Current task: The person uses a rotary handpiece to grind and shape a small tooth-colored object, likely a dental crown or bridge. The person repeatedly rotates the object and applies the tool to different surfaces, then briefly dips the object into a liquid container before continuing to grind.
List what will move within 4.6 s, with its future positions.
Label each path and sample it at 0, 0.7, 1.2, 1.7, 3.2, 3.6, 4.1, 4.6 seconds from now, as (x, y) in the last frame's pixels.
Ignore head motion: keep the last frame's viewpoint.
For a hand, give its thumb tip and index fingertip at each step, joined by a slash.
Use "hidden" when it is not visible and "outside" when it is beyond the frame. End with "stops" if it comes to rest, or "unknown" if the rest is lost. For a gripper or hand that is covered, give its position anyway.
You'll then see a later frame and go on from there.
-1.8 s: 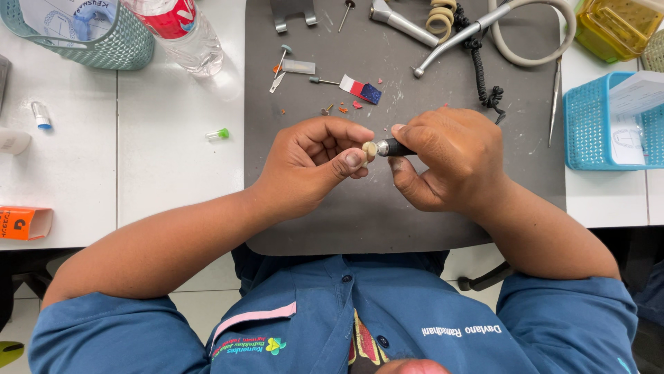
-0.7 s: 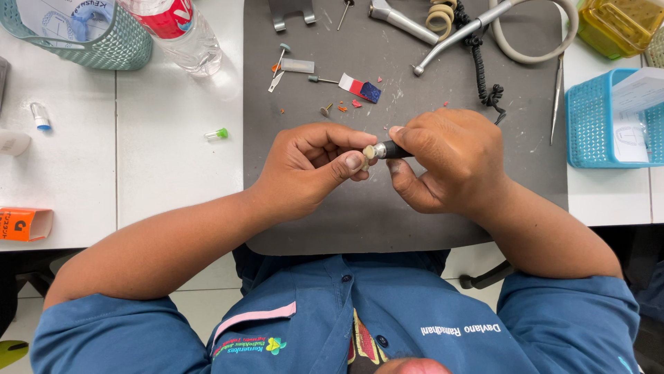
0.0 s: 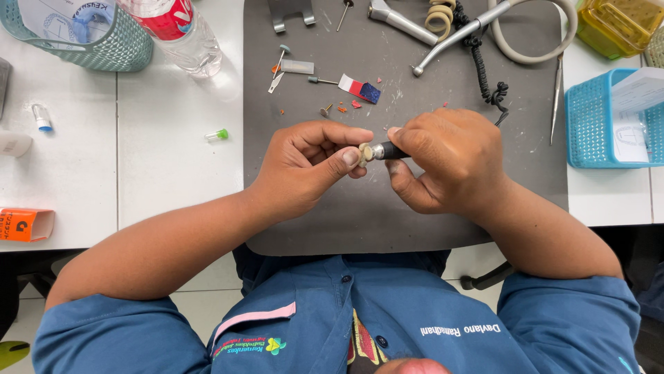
small tooth-colored dental bridge: (363, 155) (363, 153) (361, 154) (353, 140) (361, 147) (358, 153) (356, 163) (361, 170)
black rotary handpiece with polishing wheel: (394, 151) (394, 149) (396, 143) (402, 151) (392, 176) (391, 188) (394, 160) (389, 161)
left hand: (353, 155)/(367, 139) (352, 152)/(366, 137) (353, 152)/(365, 137) (341, 139)/(357, 123) (354, 157)/(359, 148) (358, 164)/(360, 153) (352, 168)/(348, 157) (355, 174)/(352, 164)
right hand: (393, 155)/(397, 135) (395, 155)/(395, 137) (399, 149)/(401, 130) (365, 169)/(381, 127) (367, 153)/(375, 143) (365, 160)/(378, 152) (354, 192)/(398, 153) (353, 189)/(397, 154)

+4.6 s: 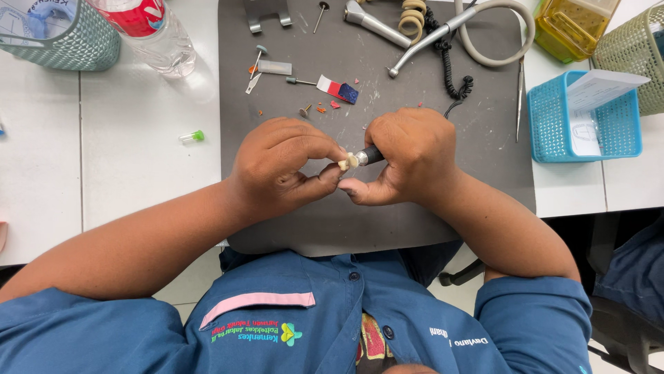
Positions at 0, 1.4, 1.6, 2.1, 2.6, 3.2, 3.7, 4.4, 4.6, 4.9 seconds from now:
small tooth-colored dental bridge: (345, 163) (343, 161) (343, 161) (343, 162) (343, 164) (342, 163) (333, 156) (337, 162) stops

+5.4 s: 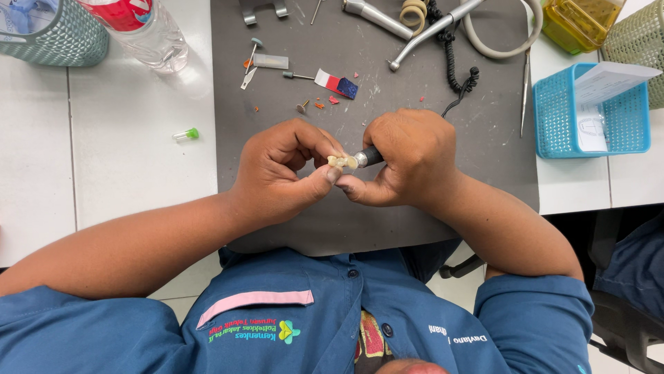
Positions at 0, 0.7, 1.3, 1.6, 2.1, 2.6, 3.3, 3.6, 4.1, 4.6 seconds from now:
small tooth-colored dental bridge: (337, 161) (338, 161) (327, 141) (338, 154) (344, 151) (349, 149) (346, 153) (344, 148) stops
black rotary handpiece with polishing wheel: (372, 156) (373, 154) (383, 167) (384, 177) (384, 178) (388, 177) (386, 172) (385, 170) stops
left hand: (334, 173)/(328, 160) (334, 172)/(328, 160) (322, 151)/(324, 141) (333, 163)/(335, 153) (336, 164)/(338, 147) (329, 162)/(327, 138) (335, 161)/(328, 149) (332, 156)/(326, 147) (330, 152)/(331, 142) (334, 162)/(330, 148)
right hand: (333, 180)/(377, 152) (333, 179)/(377, 151) (341, 168)/(369, 144) (344, 166)/(360, 147) (354, 158)/(366, 150) (359, 153)/(367, 147) (352, 156)/(360, 150) (349, 157)/(359, 147) (353, 146)/(360, 141) (351, 151)/(358, 146)

